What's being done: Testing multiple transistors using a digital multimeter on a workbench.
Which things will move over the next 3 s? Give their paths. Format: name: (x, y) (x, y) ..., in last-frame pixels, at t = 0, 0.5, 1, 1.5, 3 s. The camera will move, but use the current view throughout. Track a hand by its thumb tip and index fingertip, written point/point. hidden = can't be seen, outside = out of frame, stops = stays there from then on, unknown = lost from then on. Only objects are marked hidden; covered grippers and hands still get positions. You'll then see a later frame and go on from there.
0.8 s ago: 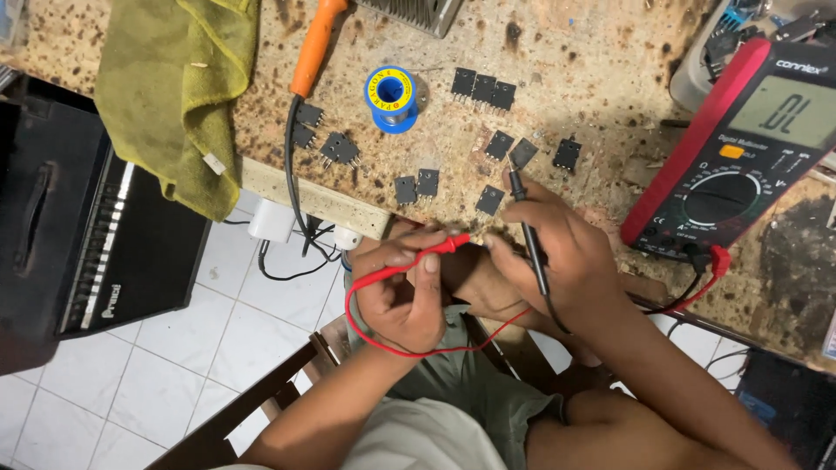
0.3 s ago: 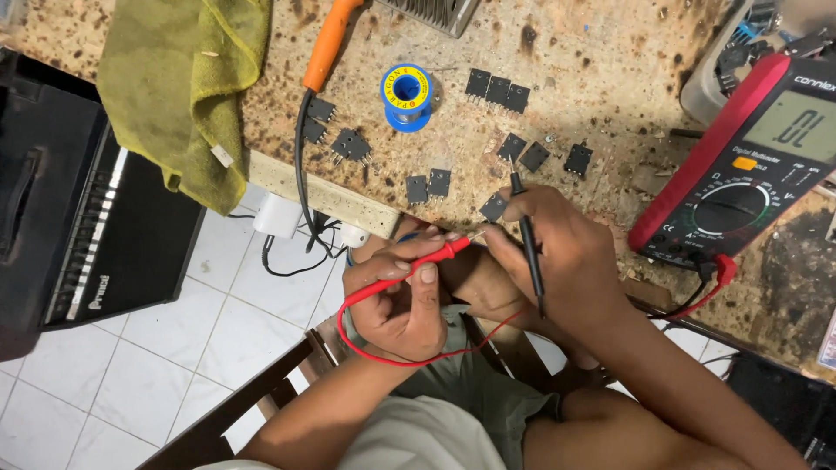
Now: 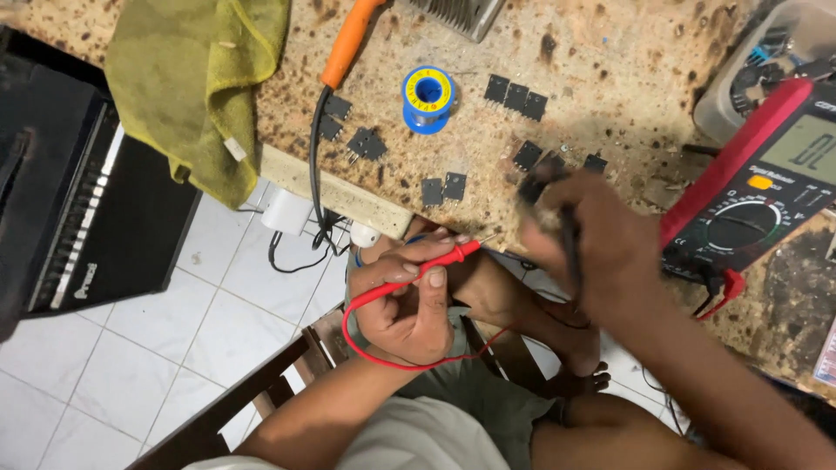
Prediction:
red multimeter probe: (425, 268) (398, 271) (356, 255) (377, 275) (469, 366)
black multimeter probe: (570, 235) (576, 126) (503, 207) (512, 214) (640, 291)
black power transistor: (532, 189) (559, 110) stops
black power transistor: (455, 185) (455, 185) (455, 185) (474, 203) (535, 291)
left hand: (435, 270)/(413, 279) (410, 271)/(389, 276) (360, 259)/(334, 259) (378, 262)/(380, 259) (522, 318)/(519, 297)
right hand: (519, 215)/(550, 187) (558, 129)/(574, 102) (469, 212)/(486, 189) (475, 214)/(497, 204) (579, 285)/(625, 279)

